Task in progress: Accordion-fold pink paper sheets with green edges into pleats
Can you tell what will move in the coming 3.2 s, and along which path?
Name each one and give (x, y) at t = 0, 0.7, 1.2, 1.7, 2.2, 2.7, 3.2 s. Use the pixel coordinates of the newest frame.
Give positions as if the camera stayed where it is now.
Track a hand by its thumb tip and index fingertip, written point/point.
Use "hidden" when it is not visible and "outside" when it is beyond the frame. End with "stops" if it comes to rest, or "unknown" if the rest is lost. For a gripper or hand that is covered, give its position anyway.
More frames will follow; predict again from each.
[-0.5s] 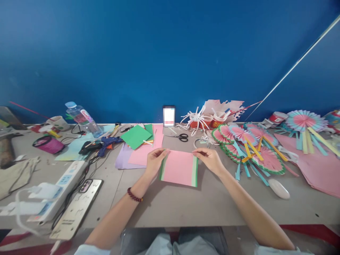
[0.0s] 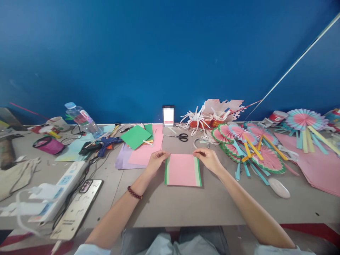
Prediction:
pink paper sheet with green edges: (183, 170) (178, 161) (172, 150) (173, 156) (176, 158) (176, 152) (177, 153)
left hand: (171, 154)/(169, 157) (170, 155)/(171, 146) (187, 171)/(184, 155) (178, 165)/(182, 161) (178, 169)/(185, 166) (171, 161)/(173, 162) (170, 158)/(173, 161)
right hand: (194, 153)/(193, 155) (194, 152)/(193, 150) (185, 159)/(185, 156) (188, 161)/(183, 152) (194, 154)/(190, 154) (190, 158)/(188, 160) (190, 157)/(188, 159)

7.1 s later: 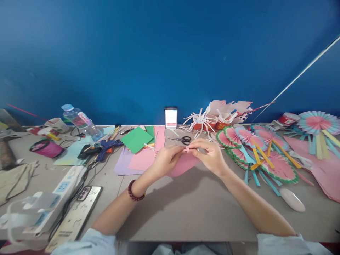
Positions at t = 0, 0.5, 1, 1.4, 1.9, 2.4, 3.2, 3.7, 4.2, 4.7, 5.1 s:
left hand: (183, 150)/(186, 154) (186, 152)/(189, 156) (181, 153)/(183, 160) (183, 152)/(187, 155) (183, 152)/(183, 159) (183, 153)/(188, 154) (179, 154)/(181, 162) (182, 153)/(187, 152) (179, 152)/(183, 157) (181, 155)/(186, 158) (182, 153)/(182, 159)
right hand: (188, 150)/(186, 149) (190, 149)/(188, 151) (189, 150)/(187, 150) (191, 148)/(190, 149) (192, 148)/(192, 149) (190, 151)/(189, 152) (188, 150)/(189, 153) (193, 148)/(193, 150) (194, 148)/(193, 149) (189, 152)/(189, 154) (193, 147)/(193, 152)

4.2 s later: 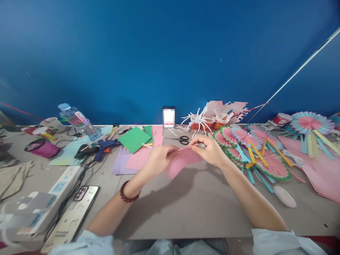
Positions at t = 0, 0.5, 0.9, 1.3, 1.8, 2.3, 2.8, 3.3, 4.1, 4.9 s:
pink paper sheet with green edges: (183, 160) (183, 162) (185, 158) (185, 157) (185, 162) (185, 161) (188, 161) (188, 165) (190, 163) (190, 169)
left hand: (176, 151)/(179, 155) (177, 154)/(182, 157) (179, 151)/(179, 157) (176, 151)/(180, 156) (183, 152)/(184, 152) (179, 152)/(183, 153) (176, 152)/(183, 155) (178, 152)/(182, 156) (179, 150)/(181, 147) (179, 152)/(182, 146)
right hand: (190, 146)/(190, 148) (185, 150)/(185, 152) (189, 146)/(189, 150) (190, 146)/(189, 150) (187, 148)/(187, 153) (189, 147)/(188, 151) (188, 148)/(188, 152) (184, 151)/(185, 154) (187, 150)/(189, 153) (184, 152)/(186, 155)

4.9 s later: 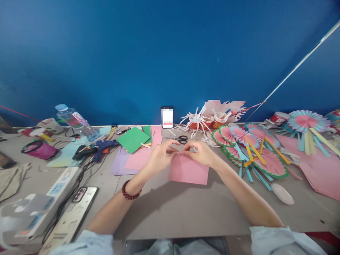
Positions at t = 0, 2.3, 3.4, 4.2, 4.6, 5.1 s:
pink paper sheet with green edges: (189, 169) (176, 150) (176, 155) (177, 154) (179, 154) (187, 165)
left hand: (177, 151)/(180, 146) (168, 159)/(174, 159) (172, 164)/(172, 165) (182, 163)/(184, 163) (185, 160)/(185, 160) (188, 155)/(189, 156)

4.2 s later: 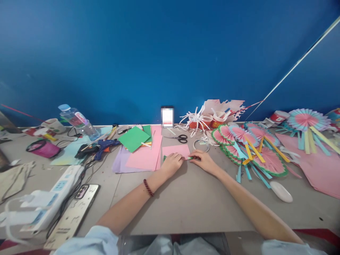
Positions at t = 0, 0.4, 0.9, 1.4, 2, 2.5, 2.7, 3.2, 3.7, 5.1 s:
pink paper sheet with green edges: (176, 152) (178, 152) (185, 162) (184, 163) (183, 163) (182, 164) (184, 168) (187, 162) (185, 163) (188, 164)
left hand: (181, 160)/(183, 161) (184, 158)/(184, 158) (186, 151)/(187, 153) (182, 148)/(184, 144) (181, 148)/(184, 148) (180, 149)/(184, 149) (182, 149)/(185, 150) (183, 150)/(185, 146) (184, 150)/(185, 149) (185, 153)/(186, 153)
right hand: (190, 159)/(188, 158) (191, 156)/(189, 155) (188, 148)/(186, 145) (184, 144)/(183, 141) (183, 144)/(182, 143) (183, 144)/(183, 146) (183, 144)/(184, 147) (187, 142)/(187, 143) (187, 141)/(188, 142) (190, 144)/(191, 145)

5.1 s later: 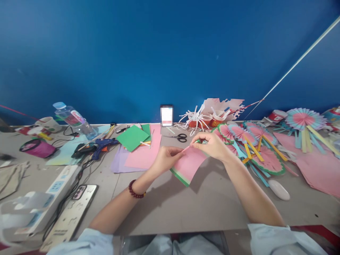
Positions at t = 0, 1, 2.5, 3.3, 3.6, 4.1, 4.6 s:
pink paper sheet with green edges: (189, 164) (190, 160) (192, 160) (190, 161) (193, 156) stops
left hand: (186, 153)/(187, 153) (185, 153)/(188, 153) (183, 155)/(188, 154) (185, 155)/(186, 153) (184, 152)/(184, 149) (182, 151)/(184, 151) (183, 150)/(181, 140)
right hand: (191, 144)/(192, 145) (192, 144)/(193, 149) (191, 147)/(192, 151) (190, 147)/(190, 152) (194, 144)/(193, 149) stops

